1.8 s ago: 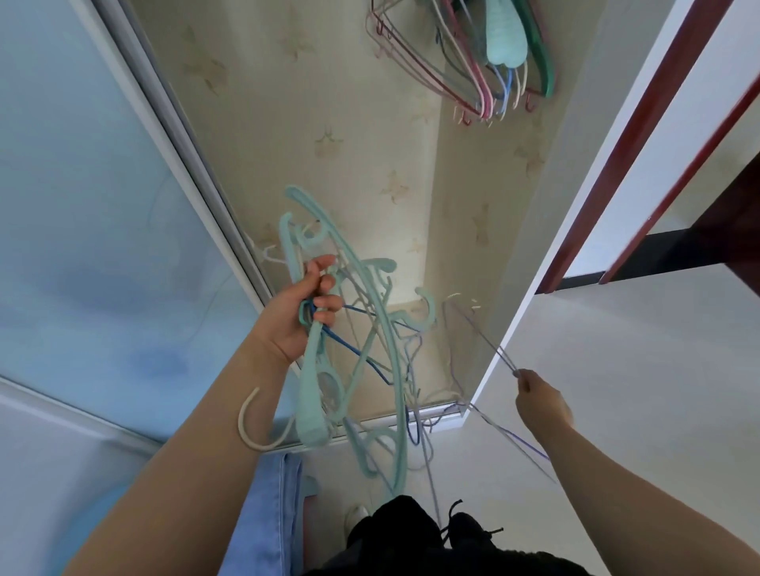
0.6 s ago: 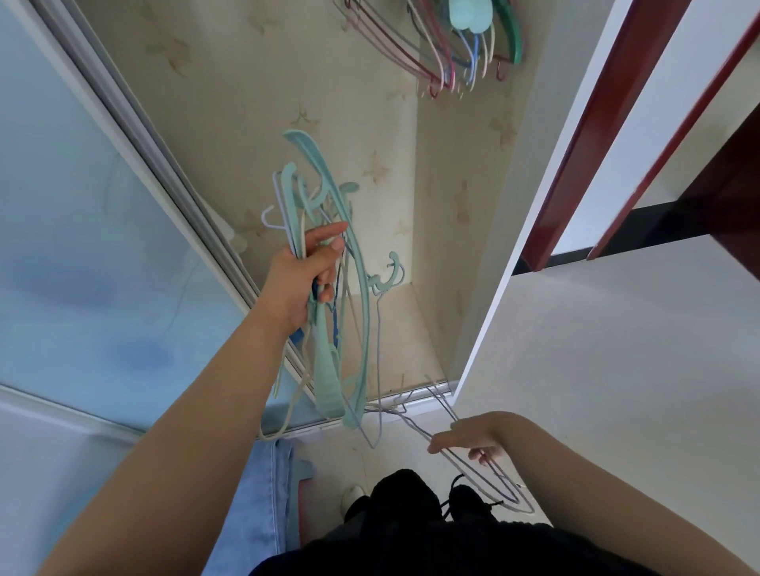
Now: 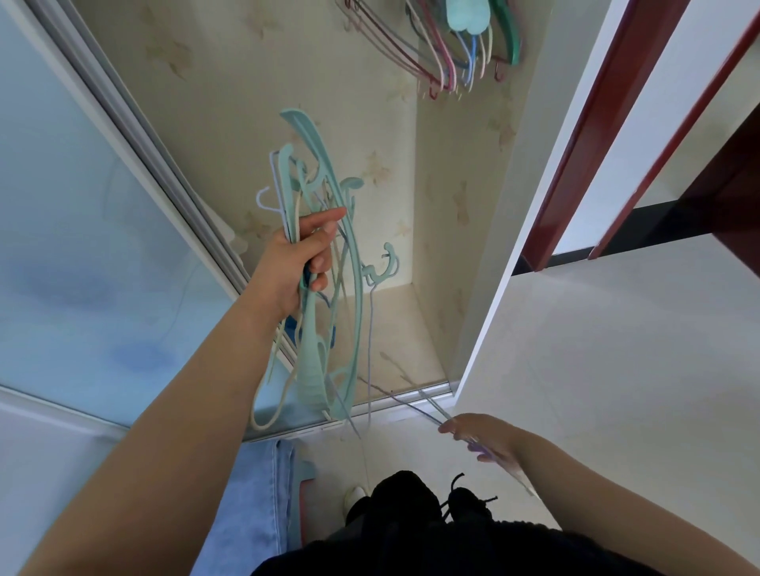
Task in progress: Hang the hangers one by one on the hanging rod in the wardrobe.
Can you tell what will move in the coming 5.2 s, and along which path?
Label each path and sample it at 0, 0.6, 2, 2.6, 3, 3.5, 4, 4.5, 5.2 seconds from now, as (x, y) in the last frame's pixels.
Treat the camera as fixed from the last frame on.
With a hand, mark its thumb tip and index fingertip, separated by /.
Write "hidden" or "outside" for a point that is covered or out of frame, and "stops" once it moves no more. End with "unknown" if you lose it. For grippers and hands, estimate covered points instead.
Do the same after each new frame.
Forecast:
bunch of assorted hangers: (318, 279) (304, 268) (296, 142) (305, 141) (325, 134) (312, 134) (288, 138) (308, 154) (310, 167)
white wire hanger: (463, 428) (489, 398) outside outside outside stops
purple wire hanger: (445, 422) (477, 401) (283, 65) (300, 59) (329, 54) outside outside outside outside
blue wire hanger: hidden hidden (284, 196) (297, 191) (323, 186) hidden hidden hidden (304, 228)
left hand: (336, 224)/(347, 211) (317, 209)/(326, 194) (290, 57)/(284, 51) (302, 42)/(295, 43) (323, 33)/(317, 34) (288, 45)/(300, 39) (255, 23)/(264, 42) (267, 33)/(278, 45) (234, 63)/(276, 64)
right hand: (453, 439)/(440, 437) (477, 408)/(477, 411) outside/(328, 7) (358, 16)/(394, 33) (351, 71)/(359, 96) outside (425, 19)/outside (343, 165)/(356, 169) (370, 146)/(378, 139)

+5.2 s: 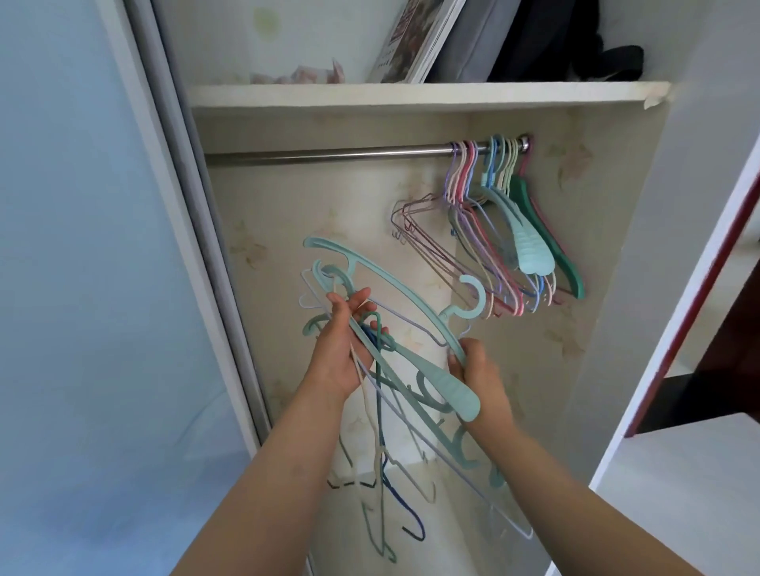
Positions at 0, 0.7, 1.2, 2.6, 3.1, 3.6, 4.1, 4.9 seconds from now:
bunch of assorted hangers: (392, 380) (392, 388) (380, 376) (384, 403) (381, 412) (382, 411) (379, 402) (391, 402)
green wire hanger: hidden hidden hidden hidden (468, 389) (485, 384) (479, 399) (514, 396)
blue wire hanger: (386, 451) (361, 446) hidden (413, 405) (433, 454) (454, 470) (428, 462) (403, 489)
mint plastic hanger: hidden hidden hidden (403, 334) (409, 353) (420, 350) (421, 325) (436, 348)
left hand: (337, 291)/(374, 292) (353, 304)/(354, 307) (331, 306)/(341, 311) (353, 302)/(360, 326) (371, 350)/(381, 341) (375, 363)/(368, 346) (376, 348)/(379, 339) (388, 367)/(385, 346)
right hand: (450, 359)/(455, 351) (451, 339)/(420, 362) (483, 364)/(472, 372) (445, 384)/(467, 373) (467, 346)/(476, 372) (496, 337)/(501, 357) (487, 357)/(498, 379) (537, 354)/(541, 374)

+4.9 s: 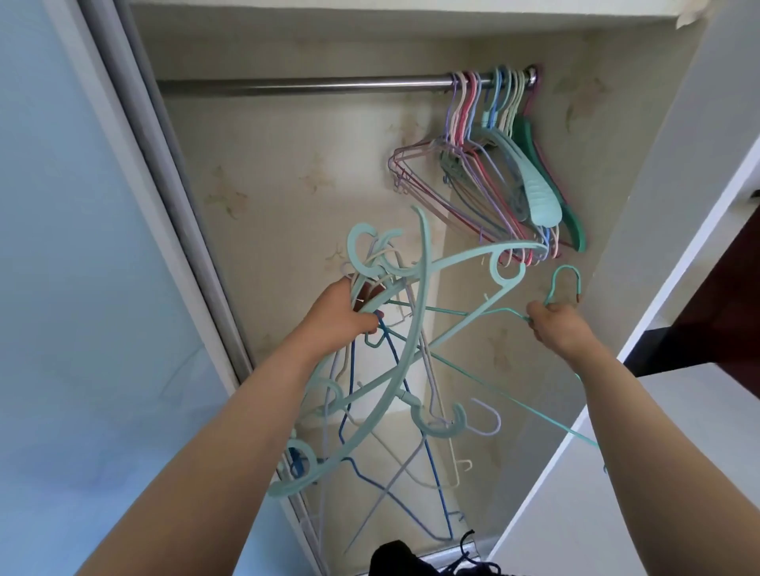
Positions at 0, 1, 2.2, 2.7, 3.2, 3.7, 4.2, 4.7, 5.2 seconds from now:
bunch of assorted hangers: (380, 356) (342, 347) (331, 327) (326, 309) (335, 302) (350, 321) (342, 334) (333, 336) (334, 333)
green wire hanger: (505, 350) (488, 462) (422, 239) (441, 207) (453, 185) (450, 191) stops
blue wire hanger: (392, 439) (335, 421) (316, 406) (315, 377) (347, 362) (370, 385) (428, 392) (453, 391) (501, 408)
mint plastic hanger: (427, 303) (385, 287) (348, 245) (328, 234) (343, 222) (368, 249) (376, 275) (370, 271) (360, 275)
left hand: (377, 322)/(375, 301) (350, 293)/(337, 294) (310, 273)/(298, 272) (297, 256)/(288, 258) (320, 256)/(315, 256) (339, 279)/(337, 271) (346, 301)/(349, 283) (350, 275)/(351, 271) (342, 283)/(342, 286)
right hand: (530, 308)/(533, 329) (519, 423)/(510, 415) (466, 212)/(461, 205) (426, 147)/(443, 129) (446, 139)/(447, 140) (412, 320)/(392, 317) (401, 333)/(383, 330) (397, 300)/(391, 310) (417, 323)/(417, 331)

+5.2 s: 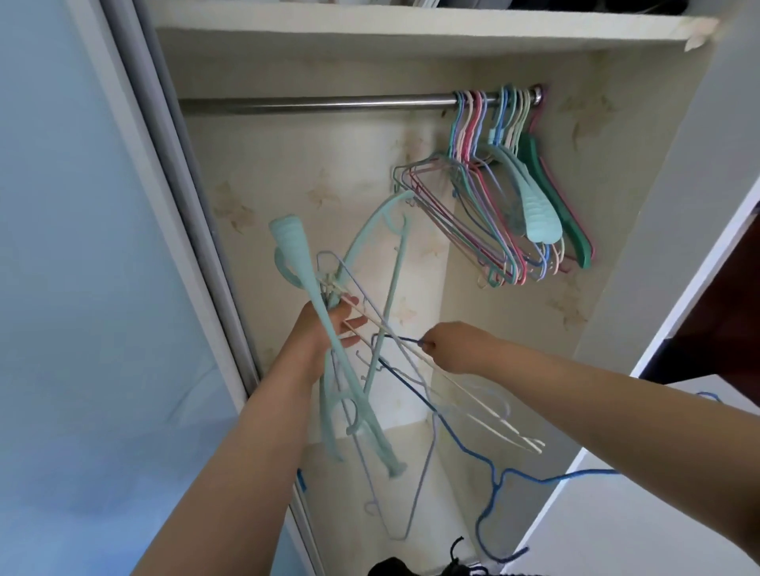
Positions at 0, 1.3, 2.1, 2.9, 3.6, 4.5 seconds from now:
bunch of assorted hangers: (344, 350) (327, 361) (321, 368) (352, 335) (348, 365) (371, 403)
blue wire hanger: (517, 428) (507, 449) (434, 413) (447, 206) (462, 210) (462, 210)
mint plastic hanger: (370, 291) (356, 293) (330, 299) (363, 270) (388, 302) (439, 322)
left hand: (353, 299)/(352, 302) (335, 298)/(338, 309) (321, 309)/(318, 334) (348, 261)/(346, 280) (346, 286)/(368, 299) (404, 332)/(406, 324)
right hand: (427, 339)/(427, 347) (452, 354)/(445, 358) (450, 367)/(460, 367) (486, 226)/(490, 219) (418, 356)/(427, 378) (436, 304)/(437, 334)

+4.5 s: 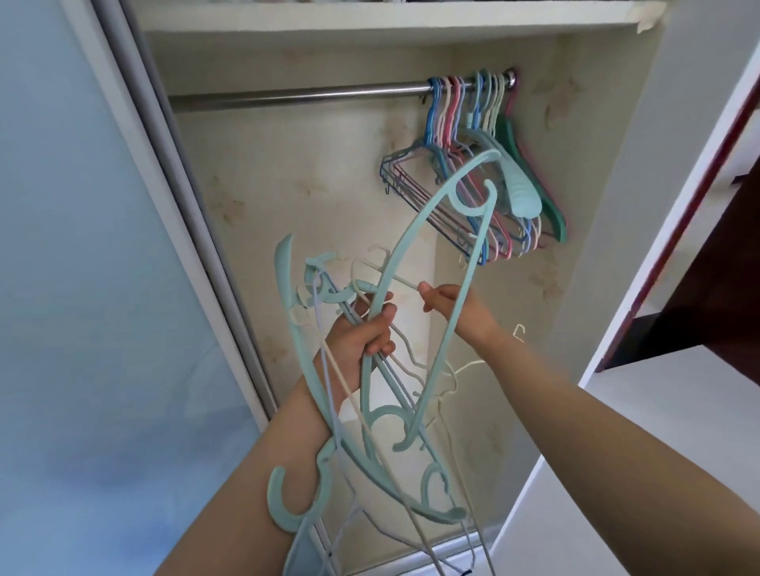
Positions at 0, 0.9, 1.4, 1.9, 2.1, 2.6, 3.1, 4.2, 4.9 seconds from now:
bunch of assorted hangers: (362, 374) (374, 428) (397, 439) (368, 426) (381, 428) (404, 456) (461, 468) (492, 448) (462, 474)
mint plastic hanger: (422, 297) (378, 347) (400, 342) (422, 306) (422, 279) (402, 278) (380, 269) (445, 253) (472, 296)
left hand: (390, 308)/(392, 301) (349, 337)/(363, 334) (389, 340)/(406, 341) (403, 346)/(402, 343) (421, 359)/(414, 335) (439, 404)/(450, 374) (446, 394)/(480, 388) (485, 371)/(472, 375) (429, 389)/(434, 407)
right hand: (419, 282)/(422, 311) (446, 459)/(438, 434) (428, 430)/(418, 403) (471, 376)/(467, 371) (480, 365)/(479, 361) (496, 362)/(496, 354) (494, 343)/(495, 330) (546, 281)/(548, 252) (511, 312)/(528, 307)

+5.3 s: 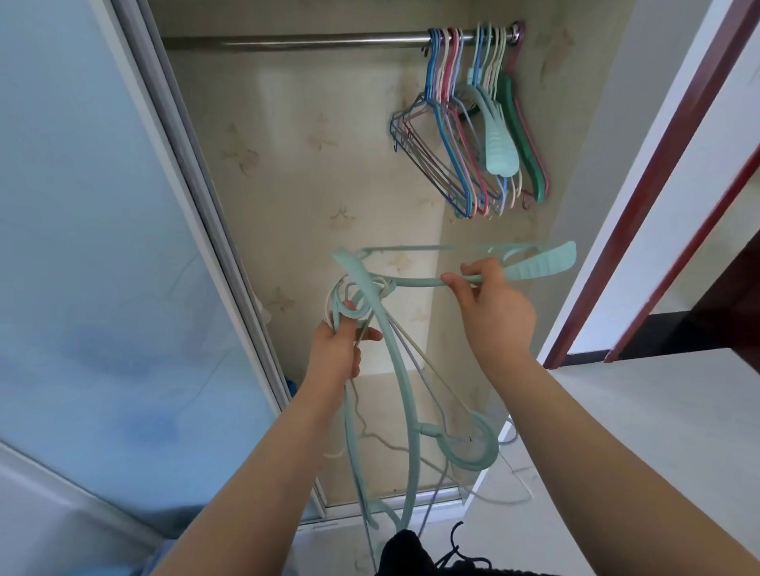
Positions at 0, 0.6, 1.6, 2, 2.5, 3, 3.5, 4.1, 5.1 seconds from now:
bunch of assorted hangers: (392, 398) (385, 397) (372, 411) (370, 409) (368, 397) (374, 382) (379, 373) (378, 381) (347, 403)
mint plastic hanger: (439, 265) (444, 277) (470, 291) (468, 288) (432, 261) (445, 264) (454, 276) (447, 243) (461, 256)
left hand: (350, 305)/(363, 320) (351, 304)/(356, 326) (378, 332)/(373, 337) (375, 331)/(376, 329) (371, 336)/(371, 338) (373, 324)/(376, 331) (376, 335)/(375, 342) (389, 333)/(373, 338) (339, 304)/(356, 344)
right hand: (451, 271)/(470, 271) (414, 289)/(423, 284) (403, 242)/(392, 245) (405, 244)/(383, 198) (413, 265)/(385, 245) (433, 276)/(434, 270) (445, 286)/(435, 282) (479, 257)/(465, 241) (523, 282)/(523, 246)

